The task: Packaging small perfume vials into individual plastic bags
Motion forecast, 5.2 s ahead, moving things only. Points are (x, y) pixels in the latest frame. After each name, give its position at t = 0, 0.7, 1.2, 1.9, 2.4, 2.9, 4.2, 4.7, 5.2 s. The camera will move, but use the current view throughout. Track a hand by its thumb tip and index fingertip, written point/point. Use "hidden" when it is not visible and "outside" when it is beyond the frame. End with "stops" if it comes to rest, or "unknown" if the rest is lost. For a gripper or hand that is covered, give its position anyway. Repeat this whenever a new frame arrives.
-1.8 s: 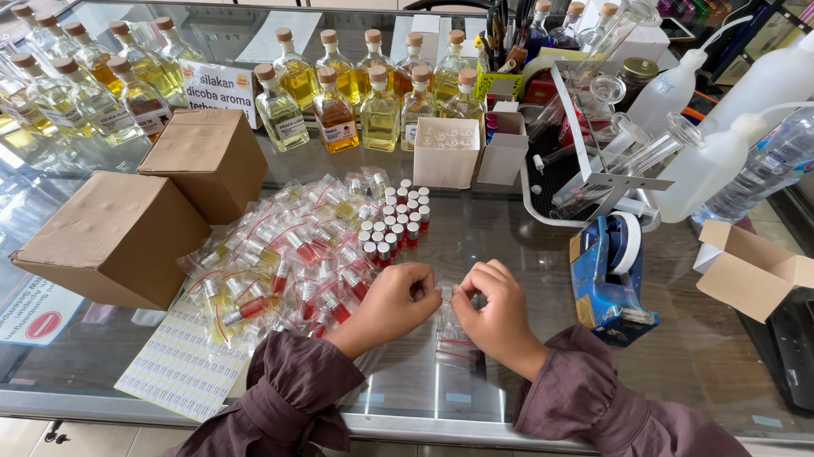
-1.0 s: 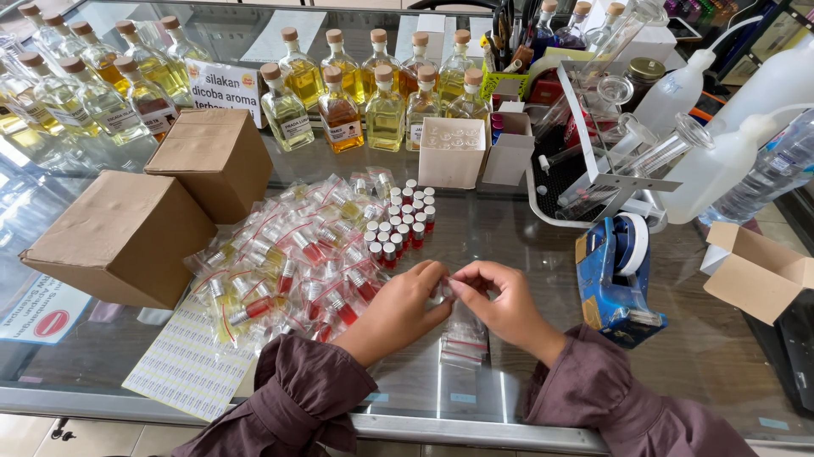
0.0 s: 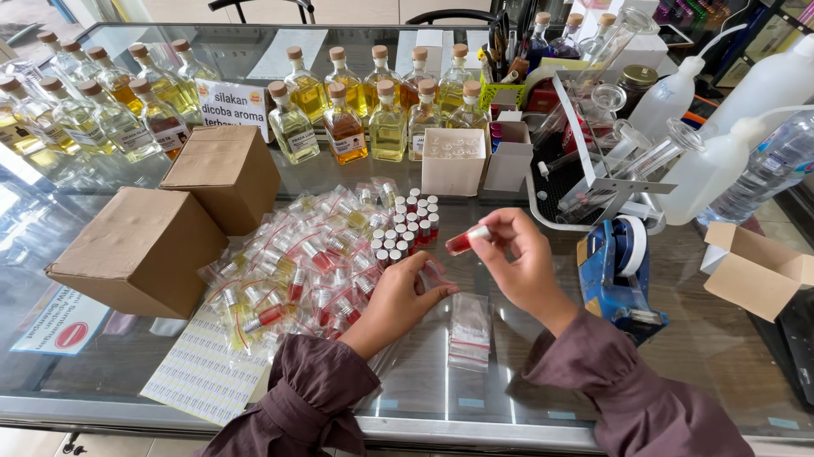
red perfume vial with white cap: (467, 240) (476, 269) (463, 281) (457, 287) (451, 286) (457, 279) hidden hidden hidden
small clear zip bag: (469, 325) (469, 325) (469, 325) (469, 325) (469, 325) (469, 325) (466, 322) (457, 288) (449, 287)
left hand: (455, 291)/(439, 270) (450, 300)/(433, 277) (452, 304)/(435, 277) (449, 309)/(435, 279) (452, 307)/(437, 282) (460, 295)/(455, 276) (342, 238)/(303, 208) (453, 292)/(451, 291) (458, 293)/(449, 298)
right hand: (472, 239)/(481, 225) (483, 266)/(480, 247) (470, 283)/(475, 269) (454, 297)/(466, 282) (452, 293)/(461, 280) (460, 285)/(468, 274) (471, 323)/(478, 317) (461, 281)/(467, 287) (447, 305)/(461, 302)

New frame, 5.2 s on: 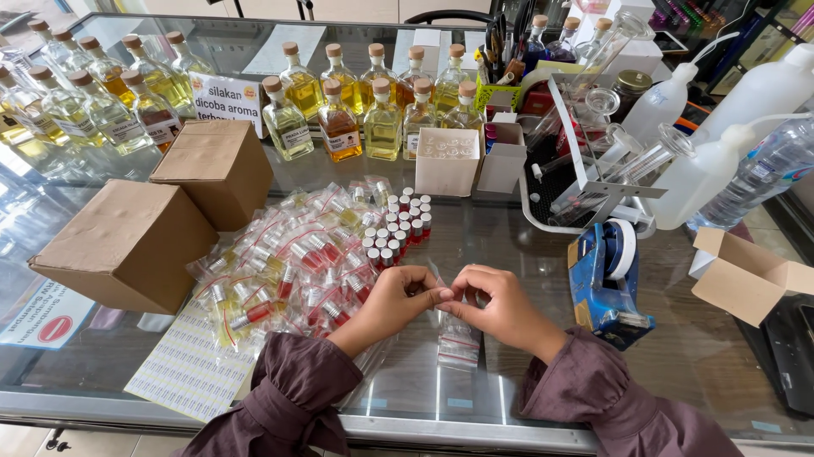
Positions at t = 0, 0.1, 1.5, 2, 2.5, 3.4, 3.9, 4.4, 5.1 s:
small clear zip bag: (441, 287) (443, 288) (445, 297) (453, 327) (428, 288) (433, 280) (426, 283) (392, 243) hidden
red perfume vial with white cap: hidden hidden hidden hidden hidden (444, 276) (435, 280) (394, 245) hidden
left hand: (450, 292)/(442, 298) (452, 293)/(444, 301) (446, 319)/(444, 276) (464, 339)/(458, 312) (446, 306)/(435, 276) (447, 302)/(429, 279) (447, 292)/(447, 279) (410, 248)/(408, 223) (342, 247)/(325, 228)
right hand: (440, 304)/(454, 302) (441, 305)/(454, 306) (448, 292)/(446, 289) (411, 263)/(407, 238) (406, 277)/(406, 263) (449, 279)/(464, 271) (440, 290)/(443, 284) (480, 277)/(460, 261) (450, 325)/(456, 318)

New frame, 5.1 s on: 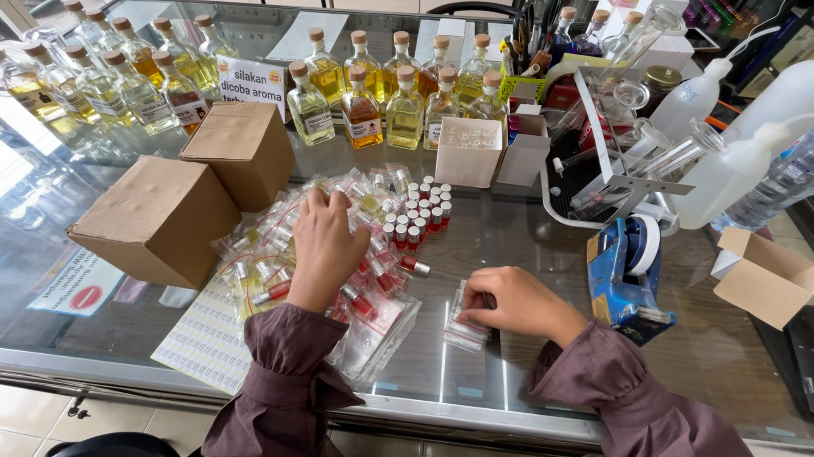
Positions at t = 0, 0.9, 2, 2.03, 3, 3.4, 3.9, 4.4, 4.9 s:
small clear zip bag: (466, 315) (469, 288) (469, 288) (470, 288) (464, 290) (473, 301) (455, 290) (446, 275) (443, 268)
left hand: (360, 233)/(345, 214) (425, 247)/(415, 248) (467, 288)/(448, 293) (464, 289)/(446, 293) (461, 302)/(466, 270) (471, 315)/(471, 294) (466, 298)/(455, 281) (461, 287)/(452, 269) (457, 278)/(458, 260)
right hand: (465, 315)/(472, 308) (478, 277)/(480, 284) (481, 277)/(493, 292) (479, 279)/(489, 292) (470, 290)/(467, 274) (450, 227)/(448, 210) (410, 237)/(416, 226) (458, 270)/(468, 253) (459, 278)/(462, 270)

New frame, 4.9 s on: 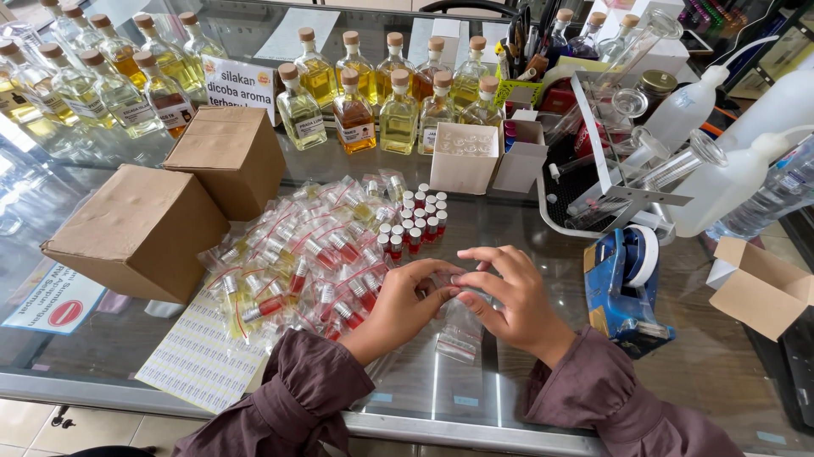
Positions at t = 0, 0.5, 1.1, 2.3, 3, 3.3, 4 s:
small clear zip bag: (441, 282) (368, 221) hidden hidden hidden hidden hidden
red perfume vial with white cap: (448, 282) (372, 225) hidden hidden hidden hidden hidden
small clear zip bag: (459, 331) (459, 331) (462, 322) (460, 307) (467, 272) (449, 277) (466, 284)
left hand: (455, 290)/(455, 271) (381, 227)/(373, 220) (362, 232)/(341, 219) (457, 296)/(451, 297) (452, 299)/(438, 304) (464, 304)/(451, 306) (450, 299)/(437, 307)
right hand: (459, 295)/(461, 284) (495, 274)/(477, 262) (463, 341)/(472, 324) (459, 301)/(468, 304) (466, 296)/(475, 311) (463, 284)/(466, 294) (470, 292)/(475, 303)

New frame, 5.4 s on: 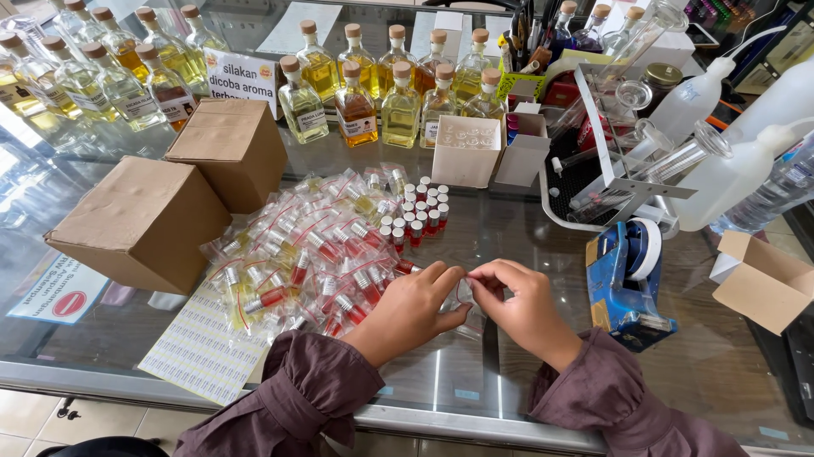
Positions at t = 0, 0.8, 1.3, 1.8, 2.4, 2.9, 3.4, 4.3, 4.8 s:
small clear zip bag: (462, 293) (403, 239) (435, 265) (434, 274) (365, 219) (332, 210) hidden hidden hidden
red perfume vial with white cap: (407, 268) (439, 256) (451, 263) (440, 271) (363, 221) hidden hidden hidden hidden
small clear zip bag: hidden (468, 317) (468, 317) (468, 317) (468, 317) (468, 317) (468, 317) (454, 266) (449, 271)
left hand: (464, 308)/(462, 279) (425, 241)/(405, 220) (447, 279)/(440, 251) (449, 289)/(448, 269) (378, 208)/(370, 220) (349, 209)/(331, 212) (377, 212)/(357, 215) (452, 277)/(433, 270) (453, 281)/(447, 281)
right hand: (470, 277)/(472, 279) (445, 263)/(441, 254) (465, 264)/(469, 250) (448, 282)/(448, 278) (470, 265)/(457, 249) (461, 272)/(452, 261) (458, 274)/(452, 266) (466, 271)/(471, 271) (451, 288)/(465, 274)

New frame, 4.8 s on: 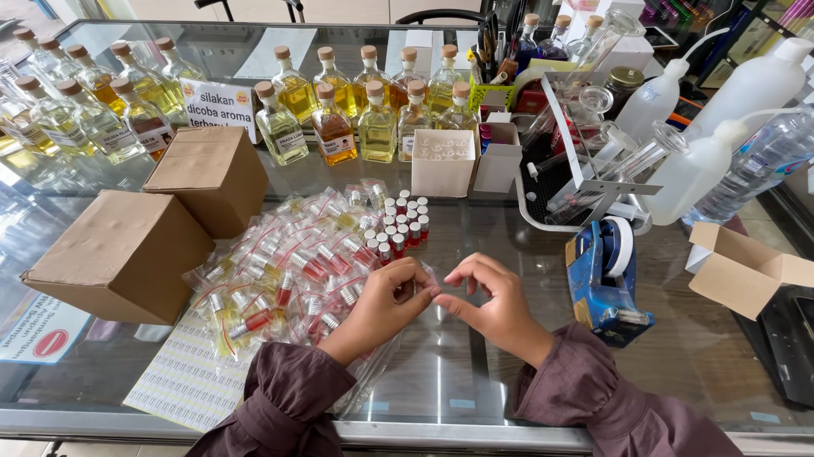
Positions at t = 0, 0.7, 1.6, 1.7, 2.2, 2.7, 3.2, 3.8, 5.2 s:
small clear zip bag: (430, 282) (437, 289) (440, 297) (429, 293) (438, 333) (426, 308) (424, 286) (429, 289) (422, 284)
red perfume vial with white cap: hidden hidden hidden hidden hidden (395, 256) (443, 281) (435, 284) (418, 279)
left hand: (436, 291)/(431, 291) (429, 305)/(415, 306) (444, 322)/(433, 297) (443, 314)/(424, 295) (448, 347)/(442, 331) (447, 328)/(436, 311) (437, 306)/(426, 289) (444, 297)/(442, 280) (342, 255)/(324, 251)
right hand: (434, 298)/(447, 282) (449, 291)/(460, 304) (440, 303)/(440, 294) (446, 283)/(443, 281) (389, 257)/(380, 237) (398, 260)/(401, 249) (450, 278)/(462, 267) (439, 286)/(443, 283) (448, 288)/(437, 274)

